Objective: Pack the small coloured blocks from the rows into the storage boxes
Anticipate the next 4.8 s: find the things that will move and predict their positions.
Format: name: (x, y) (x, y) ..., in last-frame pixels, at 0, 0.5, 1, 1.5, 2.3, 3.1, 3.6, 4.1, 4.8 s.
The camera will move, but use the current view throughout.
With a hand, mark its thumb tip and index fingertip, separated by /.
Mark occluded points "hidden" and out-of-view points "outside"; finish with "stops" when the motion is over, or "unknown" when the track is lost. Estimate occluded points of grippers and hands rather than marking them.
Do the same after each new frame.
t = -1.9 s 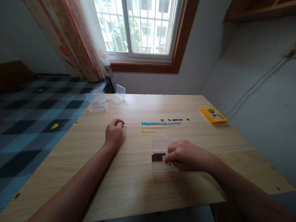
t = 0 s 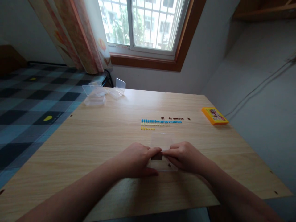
small brown block: (170, 165) (169, 164) (164, 159) (166, 160) (164, 155) hidden hidden hidden hidden
left hand: (154, 174)/(160, 155) (155, 175)/(160, 155) (156, 175)/(160, 155) (156, 175)/(160, 155) (156, 174)/(161, 155) (156, 174)/(161, 155) (158, 163)/(158, 151) (135, 127)/(134, 138) (140, 128)/(133, 138)
right hand: (168, 157)/(165, 160) (173, 164)/(176, 168) (172, 159)/(173, 165) (172, 161)/(169, 166) (170, 159)/(168, 163) (176, 147)/(173, 149) (189, 122)/(185, 120) (177, 116)/(175, 116) (170, 117)/(169, 118)

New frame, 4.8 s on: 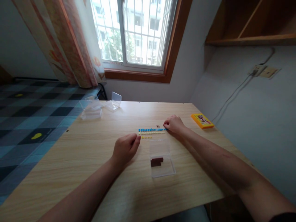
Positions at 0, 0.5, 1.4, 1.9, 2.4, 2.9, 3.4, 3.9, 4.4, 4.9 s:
small brown block: (164, 126) (169, 154) (167, 168) (168, 167) (163, 163) (162, 163) (163, 163) (163, 162) hidden hidden
small brown block: (165, 126) (170, 155) (165, 170) stops
left hand: (139, 137)/(133, 148) (151, 154)/(146, 160) (157, 178)/(159, 159) stops
right hand: (165, 125)/(164, 126) (172, 154)/(170, 156) (171, 168)/(166, 172) (172, 164)/(166, 168) (168, 164)/(166, 168) (166, 165)/(163, 168) (169, 165)/(165, 169) (167, 163)/(164, 167) (169, 166)/(167, 168) (169, 163)/(165, 166)

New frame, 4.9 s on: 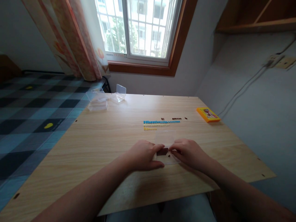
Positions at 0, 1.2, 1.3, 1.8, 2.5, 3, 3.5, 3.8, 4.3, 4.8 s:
small brown block: (164, 119) (164, 119) (164, 119) (164, 119) (164, 119) (164, 119) (164, 119) (164, 119) (164, 119) (179, 130)
right hand: (174, 153)/(170, 156) (174, 153)/(171, 157) (176, 150)/(172, 152) (173, 155)/(172, 160) (173, 154)/(173, 158) (173, 154)/(173, 158) (178, 132)/(175, 133) (169, 116)/(168, 117) (164, 119)/(165, 120) (179, 131)/(178, 133)

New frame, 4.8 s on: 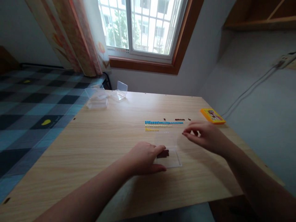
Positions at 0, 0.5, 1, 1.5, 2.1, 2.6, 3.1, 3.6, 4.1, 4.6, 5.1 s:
small brown block: (183, 133) (169, 155) (169, 157) (169, 156) (169, 155) (169, 156) hidden hidden hidden hidden hidden
left hand: (163, 170)/(163, 153) (163, 170)/(163, 153) (163, 170)/(163, 153) (163, 170)/(163, 152) (164, 169)/(163, 153) (163, 170)/(163, 152) (163, 170)/(163, 151) (162, 169)/(163, 149) (140, 130)/(142, 130) (131, 130)/(135, 133) (135, 131)/(139, 134)
right hand: (182, 134)/(182, 136) (173, 155)/(176, 160) (174, 159)/(176, 164) (177, 158)/(174, 162) (175, 158)/(176, 164) (175, 158)/(177, 164) (184, 145)/(180, 147) (199, 114)/(194, 114) (193, 115)/(189, 113) (192, 117)/(187, 113) (177, 121)/(174, 117)

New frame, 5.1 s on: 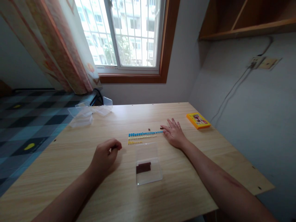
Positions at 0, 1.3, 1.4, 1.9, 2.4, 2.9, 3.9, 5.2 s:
small brown block: (161, 128) (160, 128) (160, 128) (160, 126) (153, 169) stops
left hand: (115, 148)/(119, 151) (118, 146)/(122, 145) (118, 146)/(122, 145) (120, 142)/(125, 141) (132, 149)/(133, 150) (143, 182)/(144, 167) (140, 184)/(146, 162) (142, 187)/(146, 165)
right hand: (164, 131)/(161, 126) (160, 130)/(159, 130) (160, 129)/(159, 129) (162, 128)/(160, 129) (157, 169)/(155, 175) (158, 171)/(158, 176) (157, 167)/(158, 172) (158, 167)/(155, 172)

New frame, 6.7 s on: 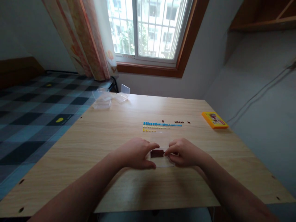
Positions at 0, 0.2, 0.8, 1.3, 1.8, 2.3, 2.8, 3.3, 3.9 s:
small brown block: (183, 122) (183, 122) (183, 122) (183, 122) (183, 122) (186, 124) (182, 129) (165, 157) (166, 157)
right hand: (171, 156)/(166, 160) (170, 156)/(168, 160) (170, 155)/(167, 159) (188, 122)/(184, 121) (191, 120)/(186, 119) (186, 124)/(186, 125) (183, 130)/(181, 132) (170, 158)/(167, 162) (172, 158)/(168, 162)

